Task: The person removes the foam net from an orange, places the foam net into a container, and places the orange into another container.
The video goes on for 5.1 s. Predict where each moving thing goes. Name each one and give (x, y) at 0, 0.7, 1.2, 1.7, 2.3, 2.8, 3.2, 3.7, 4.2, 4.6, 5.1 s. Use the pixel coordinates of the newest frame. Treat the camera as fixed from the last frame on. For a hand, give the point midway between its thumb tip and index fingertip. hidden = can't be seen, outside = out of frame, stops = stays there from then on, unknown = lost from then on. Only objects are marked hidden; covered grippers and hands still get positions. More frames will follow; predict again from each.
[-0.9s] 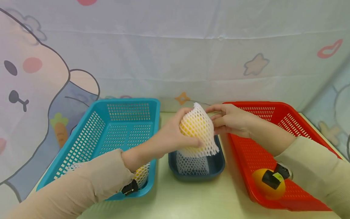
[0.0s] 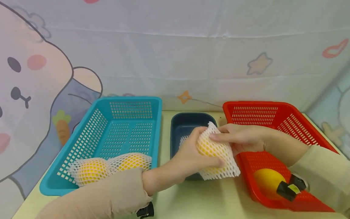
yellow-orange fruit: (212, 151) (210, 154) (207, 155) (205, 154) (202, 157) (199, 159) (199, 160) (200, 162) (200, 159) (200, 158) (203, 160)
white foam net: (217, 153) (214, 157) (211, 158) (207, 155) (203, 155) (200, 154) (200, 154) (200, 151) (199, 146) (199, 143) (201, 139)
left hand: (214, 142) (210, 144) (203, 143) (204, 149) (203, 148) (200, 147) (200, 148) (201, 147) (199, 142) stops
right hand: (205, 140) (201, 150) (198, 147) (197, 141) (196, 139) (194, 140) (195, 138) (195, 136) (193, 140) (193, 137) (196, 134)

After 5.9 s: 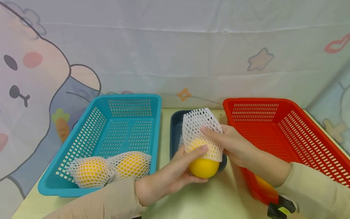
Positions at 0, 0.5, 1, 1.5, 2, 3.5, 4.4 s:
white foam net: (202, 134) (199, 133) (200, 132) (199, 132) (199, 132) (206, 120) (196, 127)
left hand: (200, 140) (199, 141) (202, 146) (204, 148) (205, 150) (204, 152) (203, 153)
right hand: (198, 129) (196, 136) (199, 132) (197, 135) (194, 137) (200, 124) (194, 131)

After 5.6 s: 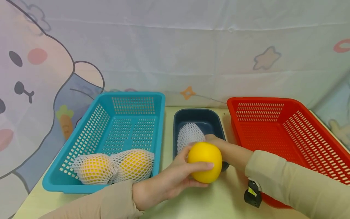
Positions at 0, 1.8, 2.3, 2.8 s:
yellow-orange fruit: (205, 162) (209, 157) stops
left hand: (202, 151) (207, 148) stops
right hand: (196, 145) (261, 117) unknown

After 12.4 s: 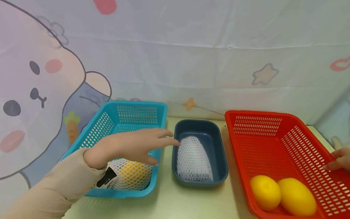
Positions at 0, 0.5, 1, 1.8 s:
left hand: (168, 151) (146, 148) (131, 149) (115, 158)

